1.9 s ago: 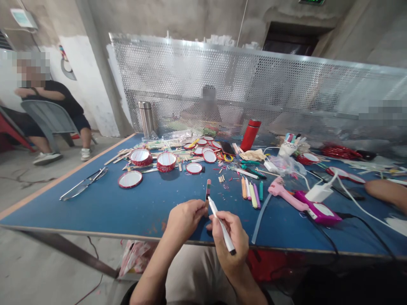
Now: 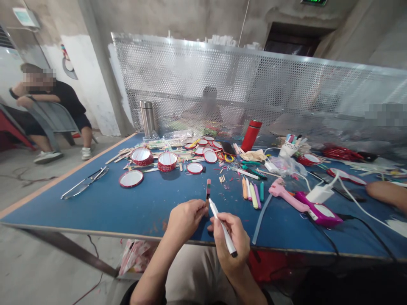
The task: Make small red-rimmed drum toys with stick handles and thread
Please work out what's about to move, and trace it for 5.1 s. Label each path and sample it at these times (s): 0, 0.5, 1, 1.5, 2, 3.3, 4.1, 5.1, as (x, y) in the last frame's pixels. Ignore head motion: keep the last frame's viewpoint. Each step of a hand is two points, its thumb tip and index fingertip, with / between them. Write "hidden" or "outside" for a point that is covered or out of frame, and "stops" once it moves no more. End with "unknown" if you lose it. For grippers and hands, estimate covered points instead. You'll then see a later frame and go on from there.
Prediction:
white marker with black end: (223, 227) (223, 230) (222, 229) (223, 228) (223, 230) (232, 222) (228, 213) (241, 185)
wooden stick with colored bands: (208, 193) (208, 193) (208, 193) (208, 193) (208, 194) (202, 192) (199, 194) (200, 189)
right hand: (217, 223)/(217, 218) (218, 224)/(218, 220) (217, 224)/(216, 220) (218, 223)/(217, 219) (218, 224)/(217, 220) (223, 217)/(221, 211) (221, 216)/(219, 201) (248, 182)/(239, 176)

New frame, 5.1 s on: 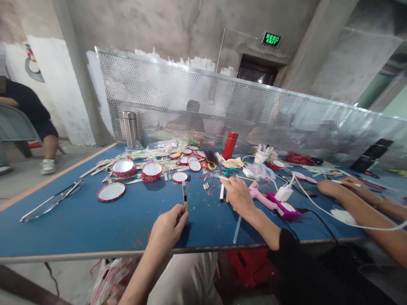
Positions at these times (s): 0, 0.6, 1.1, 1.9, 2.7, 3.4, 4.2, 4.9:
white marker with black end: (223, 191) (223, 192) (223, 192) (223, 192) (222, 194) (226, 183) (215, 224) (212, 226)
wooden stick with colored bands: (185, 197) (186, 200) (186, 200) (187, 202) (187, 201) (190, 202) stops
right hand: (228, 187)/(221, 182) (190, 215)/(185, 216) (191, 223)/(190, 212) (194, 220)/(188, 222) (226, 192)/(222, 196) (221, 181)/(218, 180) (208, 214)/(203, 212) (203, 217)/(199, 214)

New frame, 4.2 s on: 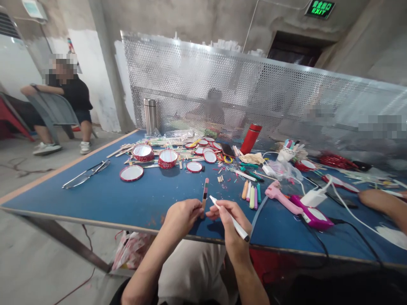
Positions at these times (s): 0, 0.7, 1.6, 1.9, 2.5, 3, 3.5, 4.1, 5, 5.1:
white marker with black end: (230, 219) (225, 220) (226, 222) (226, 222) (226, 222) (223, 219) (225, 221) stops
right hand: (222, 207)/(217, 204) (217, 210)/(213, 206) (217, 211)/(213, 207) (217, 211)/(213, 207) stops

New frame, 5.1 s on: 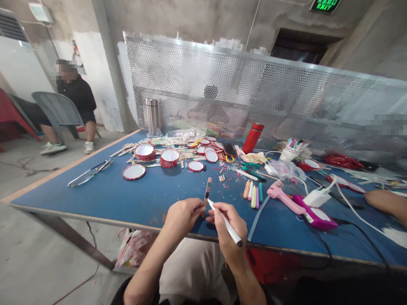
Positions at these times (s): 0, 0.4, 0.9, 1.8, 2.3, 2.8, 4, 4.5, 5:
white marker with black end: (225, 223) (225, 224) (227, 223) (228, 225) (224, 222) (223, 222) (227, 219) (238, 187) (240, 187)
right hand: (217, 213)/(213, 208) (215, 213)/(211, 208) (219, 212)/(215, 206) (221, 212)/(218, 207) (215, 212)/(213, 205) (214, 213)/(211, 205) (219, 212)/(216, 206) (242, 184)/(236, 185) (252, 184)/(248, 186)

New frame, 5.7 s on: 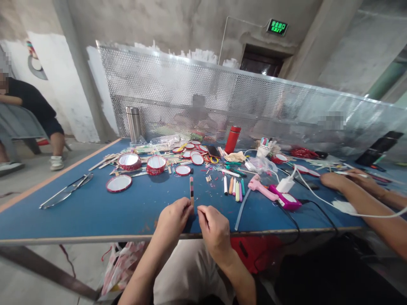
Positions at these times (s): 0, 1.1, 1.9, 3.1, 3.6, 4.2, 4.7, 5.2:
wooden stick with colored bands: (192, 193) (199, 191) (206, 193) (203, 194) stops
pink hot glue gun: (261, 188) (261, 188) (261, 188) (261, 183) (257, 183) (252, 183) (268, 185) (241, 195)
left hand: (190, 207)/(190, 213) (191, 206)/(192, 211) (210, 244)/(206, 204) (204, 243)/(209, 208) (204, 244)/(210, 208) (207, 243)/(210, 208) stops
right hand: (200, 210)/(196, 212) (203, 207)/(202, 213) (207, 201)/(209, 205) (255, 192)/(253, 191) (254, 187)/(258, 182) (259, 191)/(256, 175) (258, 182)/(260, 181) (235, 191)/(229, 197)

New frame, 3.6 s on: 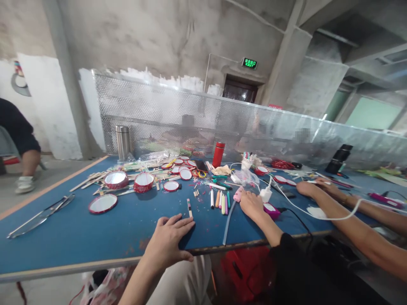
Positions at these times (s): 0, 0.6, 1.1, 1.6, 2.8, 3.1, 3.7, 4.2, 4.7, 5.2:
pink hot glue gun: (239, 195) (235, 195) (246, 196) (220, 205) (209, 212) stops
left hand: (190, 263)/(196, 223) (193, 261)/(197, 223) (193, 263)/(197, 223) (196, 261)/(197, 223) (197, 255)/(195, 223) stops
right hand: (239, 199)/(241, 194) (242, 202)/(239, 187) (239, 193)/(241, 193) (217, 203)/(213, 210) (204, 213)/(204, 220) (204, 214)/(203, 215) (203, 216)/(203, 221) (203, 215)/(204, 222) (203, 216)/(203, 221) (204, 219)/(205, 227)

